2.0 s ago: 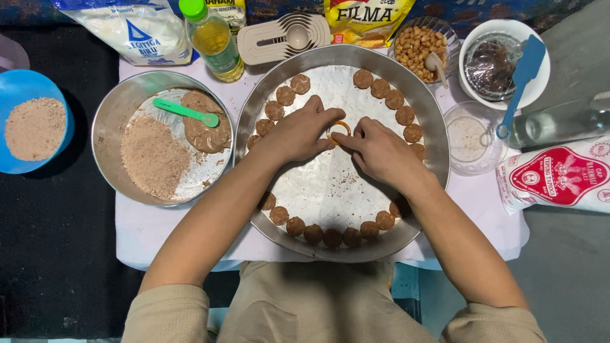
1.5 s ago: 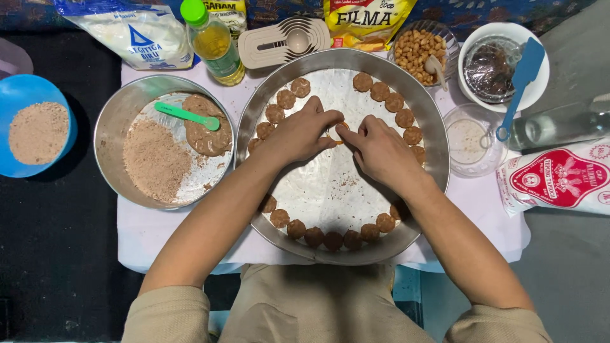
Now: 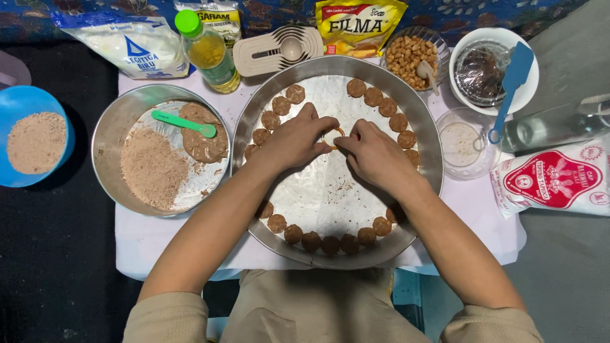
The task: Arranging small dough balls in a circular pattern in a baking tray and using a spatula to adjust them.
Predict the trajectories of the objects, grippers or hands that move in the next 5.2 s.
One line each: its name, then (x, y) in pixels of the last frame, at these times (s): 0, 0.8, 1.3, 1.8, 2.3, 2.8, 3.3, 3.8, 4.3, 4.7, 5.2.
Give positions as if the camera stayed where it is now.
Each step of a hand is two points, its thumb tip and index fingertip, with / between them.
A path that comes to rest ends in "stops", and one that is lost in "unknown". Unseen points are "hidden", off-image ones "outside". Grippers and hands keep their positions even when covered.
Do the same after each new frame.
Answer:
right hand: (351, 157)/(338, 146) (351, 158)/(330, 144) (355, 157)/(341, 141) (352, 159)/(332, 145) (354, 154)/(338, 139) (353, 159)/(334, 144) (354, 155)/(339, 137) (352, 158)/(335, 145) (353, 155)/(337, 140) (348, 165)/(326, 143) (347, 163)/(328, 140)

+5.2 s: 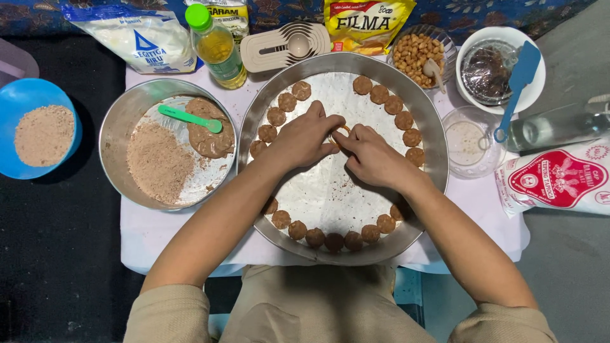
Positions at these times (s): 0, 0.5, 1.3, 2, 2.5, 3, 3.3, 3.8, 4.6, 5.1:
right hand: (352, 160)/(333, 137) (355, 158)/(339, 144) (354, 156)/(339, 139) (355, 156)/(339, 141) (356, 145)/(339, 134) (356, 155)/(347, 142) (363, 157)/(349, 144) (357, 152)/(339, 140) (458, 70)/(462, 63) (437, 82)/(436, 83)

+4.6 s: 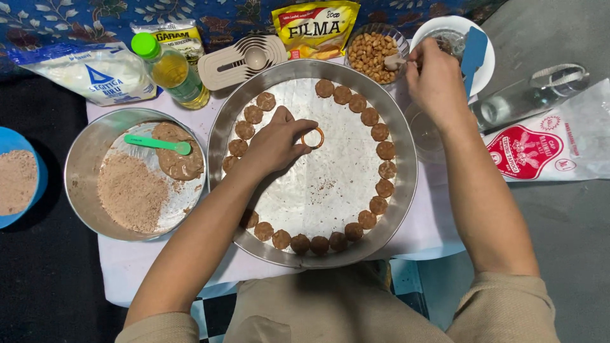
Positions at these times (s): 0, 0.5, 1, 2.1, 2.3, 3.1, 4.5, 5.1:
small beige measuring spoon: (398, 62) (388, 65) (390, 67) (338, 117) (328, 127) (395, 61) (403, 62) (396, 64)
right hand: (411, 63)/(414, 57) (393, 77)/(393, 78) (395, 70)/(392, 66) (357, 124)/(351, 115) (344, 138)/(337, 131) (408, 71)/(407, 66) (419, 69)/(412, 64) (416, 72)/(410, 65)

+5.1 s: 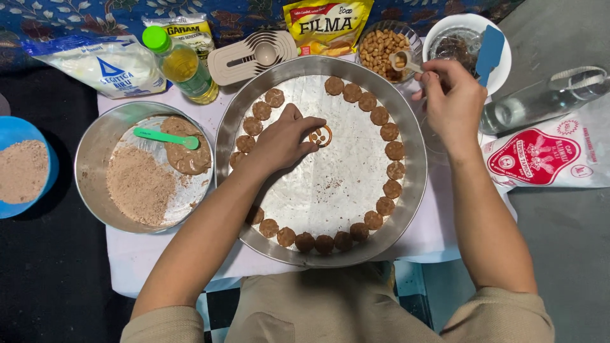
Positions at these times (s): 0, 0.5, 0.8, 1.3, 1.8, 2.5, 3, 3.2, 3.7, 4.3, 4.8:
small beige measuring spoon: (408, 64) (340, 124) (341, 125) (371, 84) (398, 67) stops
left hand: (316, 150)/(323, 123) (315, 151)/(323, 126) (315, 151)/(322, 127) (315, 150)/(323, 126) (315, 150)/(323, 126) (315, 151)/(322, 125) (315, 150)/(322, 124) (315, 150)/(322, 123) (315, 151)/(321, 124) (306, 138)/(310, 115) (142, 148)/(142, 124)
right hand: (428, 72)/(423, 65) (356, 135)/(346, 127) (358, 135)/(348, 129) (391, 99)/(391, 86) (355, 123)/(349, 114) (335, 139)/(327, 131) (335, 142)/(327, 133) (336, 140)/(330, 129) (331, 148)/(331, 126) (341, 135)/(335, 112) (371, 152)/(365, 133)

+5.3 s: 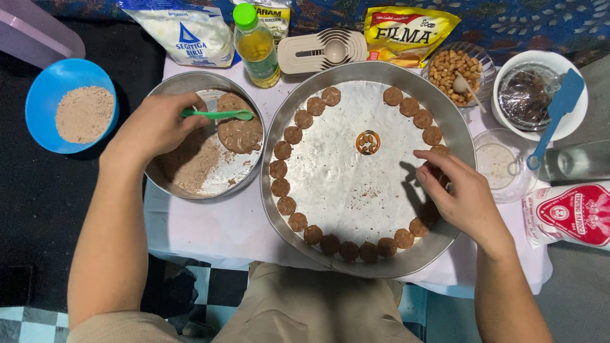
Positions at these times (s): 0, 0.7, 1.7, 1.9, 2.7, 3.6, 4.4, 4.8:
green measuring spoon: (219, 114) (158, 151) (159, 121) stops
small piece of brown dough: hidden hidden hidden hidden (245, 122) (324, 132) (368, 145) (241, 107)
left hand: (206, 120)/(200, 111) (144, 146)/(146, 139) (256, 124)/(247, 116) (255, 129)/(250, 117) (252, 125)/(252, 119) (336, 143)/(333, 133) (356, 150)/(365, 154) (244, 112)/(240, 98)
right hand: (420, 174)/(415, 155) (418, 180)/(411, 164) (404, 180)/(394, 162) (401, 179)/(391, 162) (399, 175)/(390, 159) (381, 162)/(374, 137) (380, 146)/(374, 141) (388, 154)/(381, 146)

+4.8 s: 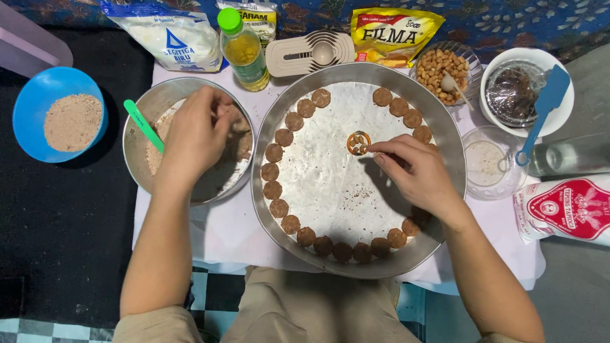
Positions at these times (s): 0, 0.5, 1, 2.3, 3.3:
small piece of brown dough: (229, 112) hidden hidden (365, 156) hidden
left hand: (232, 117)/(228, 103) (247, 134)/(242, 127) (249, 141)/(244, 131) (368, 167)/(369, 153) (234, 132)/(234, 128)
right hand: (376, 156)/(369, 147) (373, 161)/(365, 151) (374, 161)/(366, 152) (370, 161)/(364, 154) (393, 142)/(380, 139)

